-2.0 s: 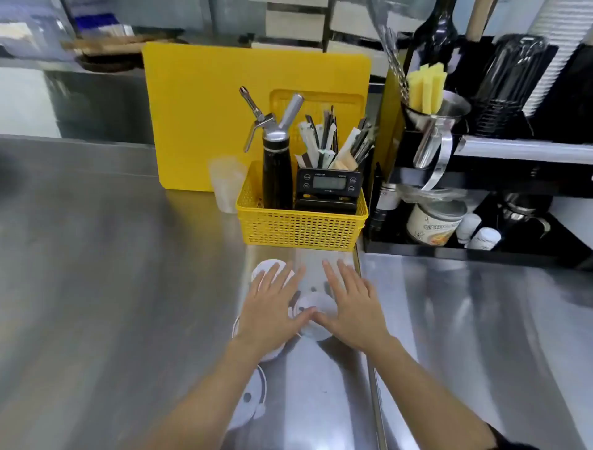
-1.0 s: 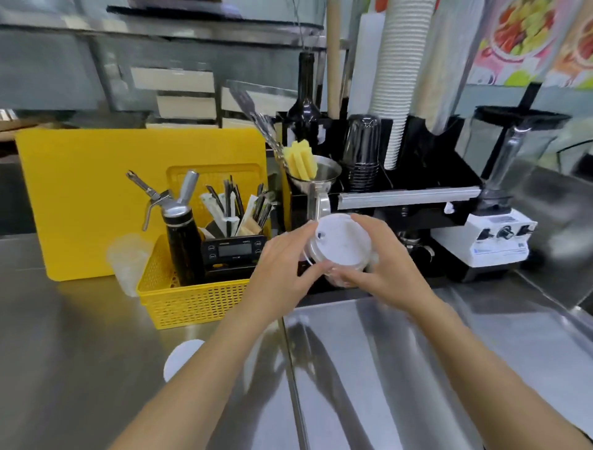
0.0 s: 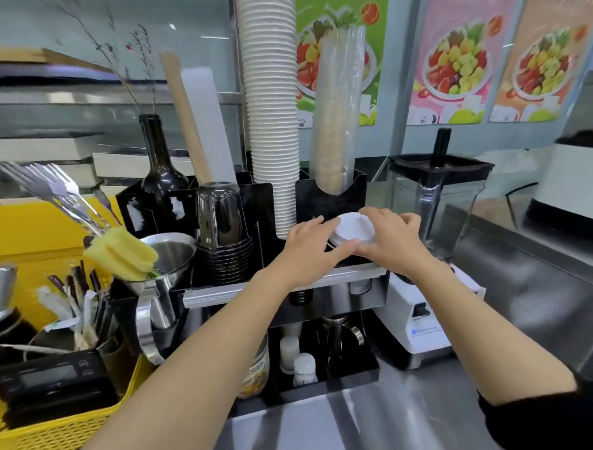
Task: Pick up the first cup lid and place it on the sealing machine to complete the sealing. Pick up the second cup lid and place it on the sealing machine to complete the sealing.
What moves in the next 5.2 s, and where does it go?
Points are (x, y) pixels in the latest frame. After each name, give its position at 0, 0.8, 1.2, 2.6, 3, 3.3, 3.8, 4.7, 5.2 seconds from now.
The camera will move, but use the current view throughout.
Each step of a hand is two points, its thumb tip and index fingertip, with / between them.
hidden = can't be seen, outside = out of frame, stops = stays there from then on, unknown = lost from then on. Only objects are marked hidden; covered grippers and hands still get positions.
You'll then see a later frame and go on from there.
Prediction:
white plastic cup lid: hidden hidden hidden outside (73, 414) (286, 279) (359, 238) (350, 268) hidden
left hand: (357, 241)/(340, 218) (336, 263)/(321, 225) (199, 335)/(197, 267) outside outside/(58, 372) (283, 303)/(272, 257) (361, 250)/(347, 226) (353, 257)/(340, 222) (191, 372)/(185, 299)
right hand: (340, 238)/(357, 212) (328, 258)/(344, 209) (192, 340)/(214, 255) outside outside/(104, 378) (276, 324)/(297, 262) (361, 257)/(365, 223) (356, 263)/(362, 212) (196, 407)/(211, 305)

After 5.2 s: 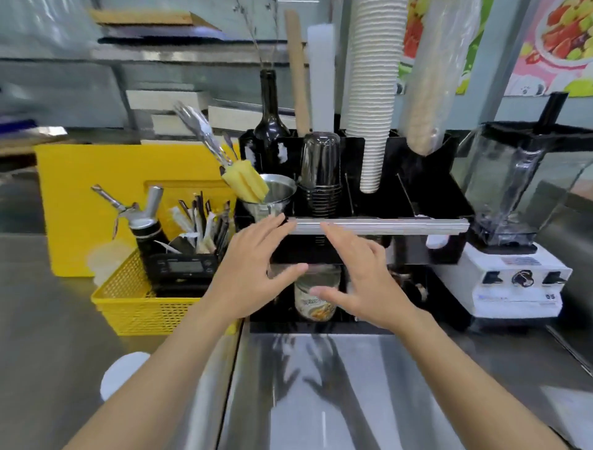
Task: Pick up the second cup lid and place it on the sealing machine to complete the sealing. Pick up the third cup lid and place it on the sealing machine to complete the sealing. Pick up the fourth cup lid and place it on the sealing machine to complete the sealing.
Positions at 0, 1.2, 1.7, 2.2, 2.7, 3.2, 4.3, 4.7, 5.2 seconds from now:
white plastic cup lid: hidden outside outside (247, 237) (433, 179) (436, 192) (429, 217) (429, 217) hidden
left hand: (307, 264)/(299, 216) outside outside (248, 260)/(242, 210) (430, 197)/(424, 166) (438, 205)/(433, 182) (420, 198)/(412, 179) (331, 222)/(322, 183) (115, 325)/(110, 282)
right hand: (308, 288)/(320, 222) outside outside/(45, 431) (260, 258)/(268, 222) (442, 191)/(445, 172) (442, 201)/(445, 186) (443, 199)/(442, 182) (327, 240)/(330, 184) (164, 304)/(186, 250)

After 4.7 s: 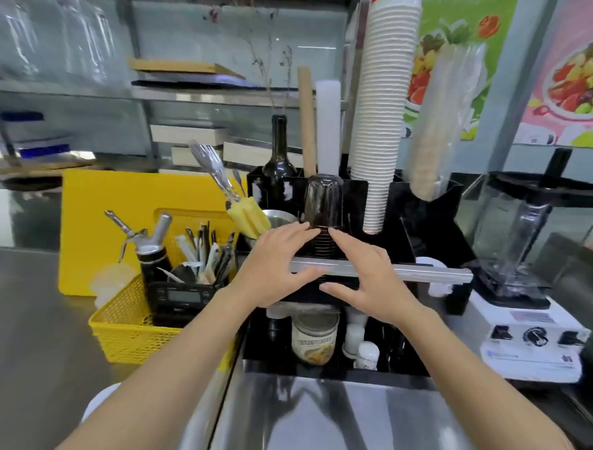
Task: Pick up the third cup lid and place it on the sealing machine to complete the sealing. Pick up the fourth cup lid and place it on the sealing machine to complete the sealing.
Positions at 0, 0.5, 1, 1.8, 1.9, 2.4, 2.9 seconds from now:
white plastic cup lid: (104, 405) (104, 405) (102, 411) (125, 303) (148, 280) (346, 230) (443, 235)
left hand: (326, 265)/(321, 225) (103, 355)/(106, 309) (91, 426)/(102, 382) (109, 325)/(104, 283) (133, 300)/(130, 259) (344, 244)/(334, 210) (444, 245)/(429, 221)
right hand: (321, 284)/(328, 227) (154, 337)/(183, 282) (86, 428)/(122, 366) (104, 329)/(139, 280) (126, 308)/(164, 259) (343, 251)/(359, 215) (445, 248)/(453, 222)

